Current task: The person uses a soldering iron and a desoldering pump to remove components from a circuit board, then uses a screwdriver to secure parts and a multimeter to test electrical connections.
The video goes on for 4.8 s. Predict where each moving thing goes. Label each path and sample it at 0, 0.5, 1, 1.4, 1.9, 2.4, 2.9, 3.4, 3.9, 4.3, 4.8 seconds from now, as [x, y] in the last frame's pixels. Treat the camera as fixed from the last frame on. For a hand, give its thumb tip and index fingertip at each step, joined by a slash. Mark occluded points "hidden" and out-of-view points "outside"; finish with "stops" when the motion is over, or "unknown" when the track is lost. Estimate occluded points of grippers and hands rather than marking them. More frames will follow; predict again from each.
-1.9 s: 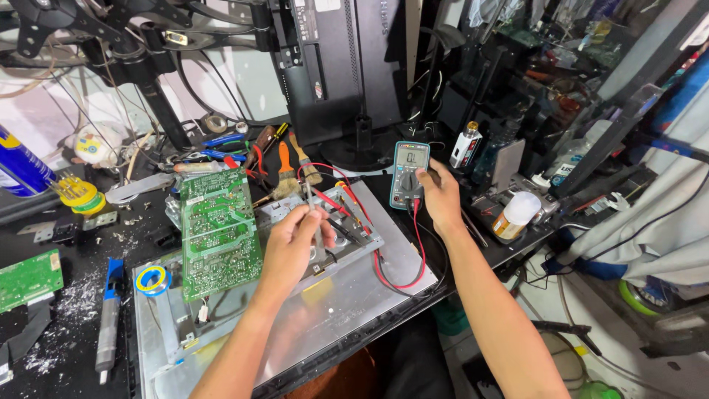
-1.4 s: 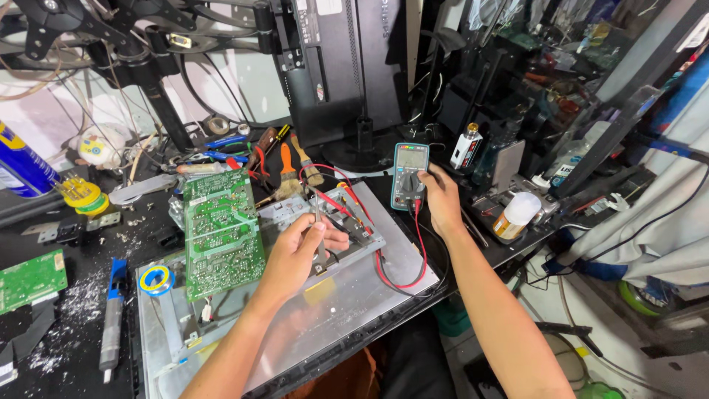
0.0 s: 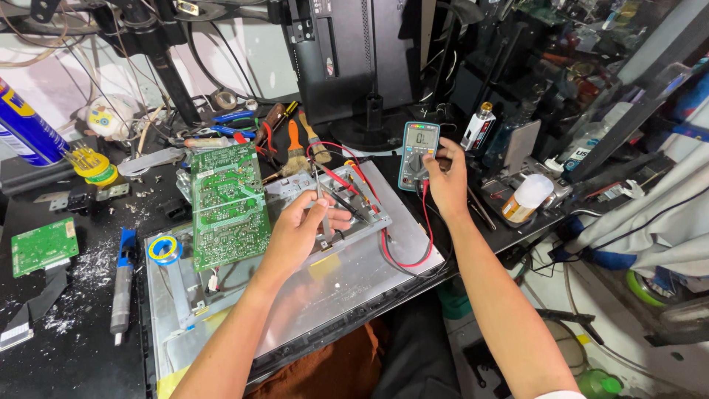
metal tweezers: [323, 211] [322, 206] [314, 204] [317, 198] [325, 199] [325, 198] [325, 198] [324, 199] [318, 198] [320, 199] [314, 195]
red and black multimeter probes: [341, 187] [341, 187] [341, 187] [332, 183] [346, 171] [355, 174] [351, 182] [353, 185] [368, 169] [365, 170] [342, 176]
left hand: [323, 201]/[332, 208] [323, 198]/[333, 206] [318, 201]/[327, 204] [320, 200]/[328, 202] [325, 201]/[332, 202] [330, 202]/[342, 201] [329, 202]/[339, 198] [329, 203]/[337, 203] [320, 202]/[328, 198] [326, 203]/[327, 194] [323, 199]/[324, 193]
right hand: [426, 157]/[439, 141] [425, 163]/[424, 147] [354, 187]/[354, 175] [338, 195]/[330, 173] [346, 167]/[348, 152] [362, 165]/[356, 153] [352, 182]/[364, 178] [350, 181]/[339, 180] [370, 163]/[364, 156] [364, 164]/[362, 157] [345, 172]/[342, 166]

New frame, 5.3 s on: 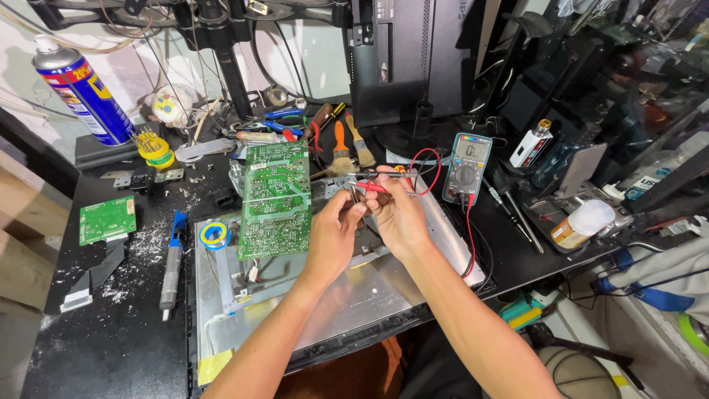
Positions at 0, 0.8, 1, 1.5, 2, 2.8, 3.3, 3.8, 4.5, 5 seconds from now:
red and black multimeter probes: [383, 182] [410, 170] [411, 176] [417, 177] [415, 178] [411, 179] [407, 175] [390, 170] stops
left hand: [365, 205]/[361, 201] [356, 202]/[367, 202] [356, 205]/[365, 209] [359, 205]/[366, 213] [361, 209]/[366, 218] [359, 210]/[365, 220] [353, 206]/[360, 216] stops
right hand: [386, 178]/[382, 172] [414, 165]/[411, 155] [414, 168]/[412, 159] [410, 172]/[409, 161] [409, 173]/[406, 166] [408, 172]/[404, 168] [402, 169]/[397, 165] [392, 163]/[394, 148] [391, 165]/[394, 154] [393, 166]/[395, 155]

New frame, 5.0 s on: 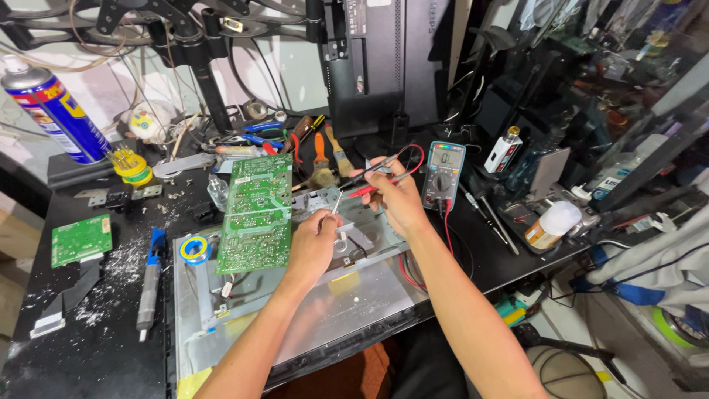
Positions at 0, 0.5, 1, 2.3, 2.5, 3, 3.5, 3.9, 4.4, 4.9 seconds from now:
metal tweezers: [333, 212] [336, 211] [336, 211] [337, 207] [338, 206] [338, 204] [316, 196] [266, 184] [247, 201] [236, 206]
red and black multimeter probes: [370, 182] [372, 185] [373, 184] [396, 179] [406, 170] [384, 187] [383, 200] [382, 212] stops
left hand: [332, 218]/[339, 226] [334, 218]/[340, 227] [334, 218]/[340, 229] [332, 216]/[340, 224] [333, 216]/[342, 222] [337, 212]/[346, 218] [316, 203]/[328, 210] [286, 189]/[288, 185] [260, 206]/[258, 202] [247, 213]/[241, 208]
right hand: [371, 175]/[373, 165] [373, 176]/[375, 167] [373, 175]/[376, 165] [400, 164]/[397, 152] [399, 164]/[393, 157] [375, 189]/[391, 169] [313, 175]/[303, 169] [297, 165]/[284, 158] [271, 208]/[252, 191] [250, 207]/[242, 188]

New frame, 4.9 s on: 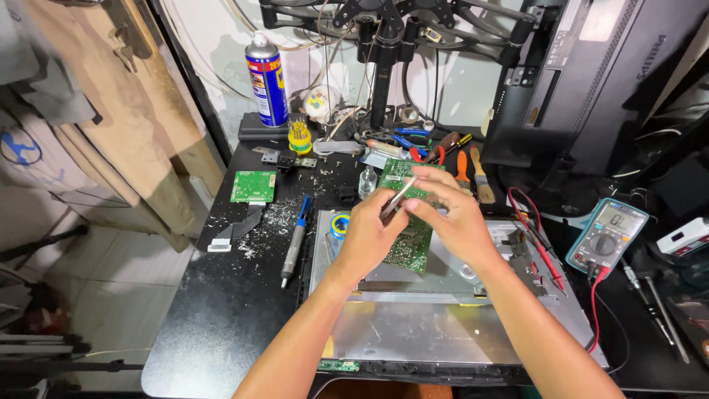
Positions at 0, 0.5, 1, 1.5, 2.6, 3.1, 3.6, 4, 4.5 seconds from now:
metal tweezers: [398, 198] [453, 191] [415, 209] [416, 212] [459, 202] [457, 205] [472, 198] [445, 202] [444, 218]
large green and orange circuit board: [408, 216] [408, 216] [408, 216] [408, 216] [407, 210] [407, 206] [406, 185] [395, 184] [397, 187]
left hand: [405, 208]/[400, 201] [397, 202]/[397, 198] [387, 194]/[389, 191] [392, 198]/[393, 192] [440, 248]/[407, 202] [433, 248]/[404, 199] [407, 208]/[395, 183] [354, 183]/[400, 175] [346, 182]/[392, 176]
right hand: [412, 204]/[409, 183] [460, 170]/[449, 157] [417, 217]/[408, 199] [419, 217]/[410, 210] [462, 205]/[457, 206] [459, 209]/[456, 210] [476, 201]/[472, 198] [452, 208]/[447, 200] [434, 218]/[429, 206]

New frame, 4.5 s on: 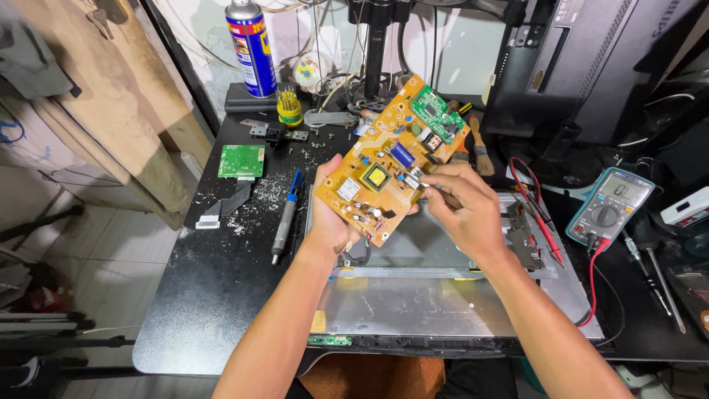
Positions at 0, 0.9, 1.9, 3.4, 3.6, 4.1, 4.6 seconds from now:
metal tweezers: [441, 193] [451, 177] [469, 173] [476, 191] [475, 163] [452, 161] [446, 168]
large green and orange circuit board: [391, 161] [404, 178] [429, 216] [430, 219] [435, 218] [431, 223] [431, 226]
left hand: [337, 155]/[386, 148] [352, 164]/[379, 165] [400, 194]/[410, 187] [405, 191]/[400, 184] [409, 193]/[405, 187] [416, 205]/[411, 200] [418, 207]/[412, 204]
right hand: [430, 193]/[425, 180] [448, 185]/[445, 168] [471, 178]/[466, 165] [469, 211]/[458, 184] [477, 167]/[480, 148] [454, 165]/[458, 134] [447, 171]/[450, 139]

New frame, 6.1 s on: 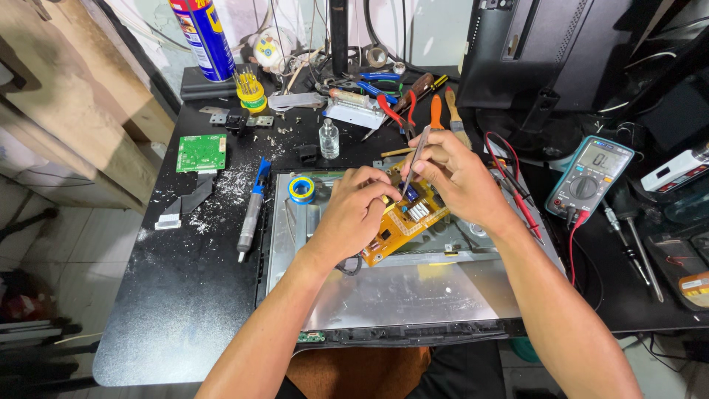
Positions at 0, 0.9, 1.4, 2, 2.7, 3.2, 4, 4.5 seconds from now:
metal tweezers: [415, 161] [415, 163] [414, 163] [437, 145] [443, 142] [475, 127] [513, 190] hidden
large green and orange circuit board: [403, 208] [404, 209] [405, 208] [406, 208] [406, 206] [412, 203] [416, 195] [413, 194]
left hand: [378, 201]/[395, 202] [381, 206]/[395, 204] [384, 208]/[395, 205] [387, 212]/[395, 204] [389, 212]/[399, 204] [391, 214]/[396, 207] [419, 246]/[401, 200] [416, 240]/[399, 199]
right hand: [417, 164]/[414, 145] [417, 165]/[415, 150] [418, 167]/[413, 150] [434, 151]/[435, 125] [440, 146]/[444, 121] [474, 129]/[477, 104] [520, 176]/[517, 171] [498, 156]/[499, 152]

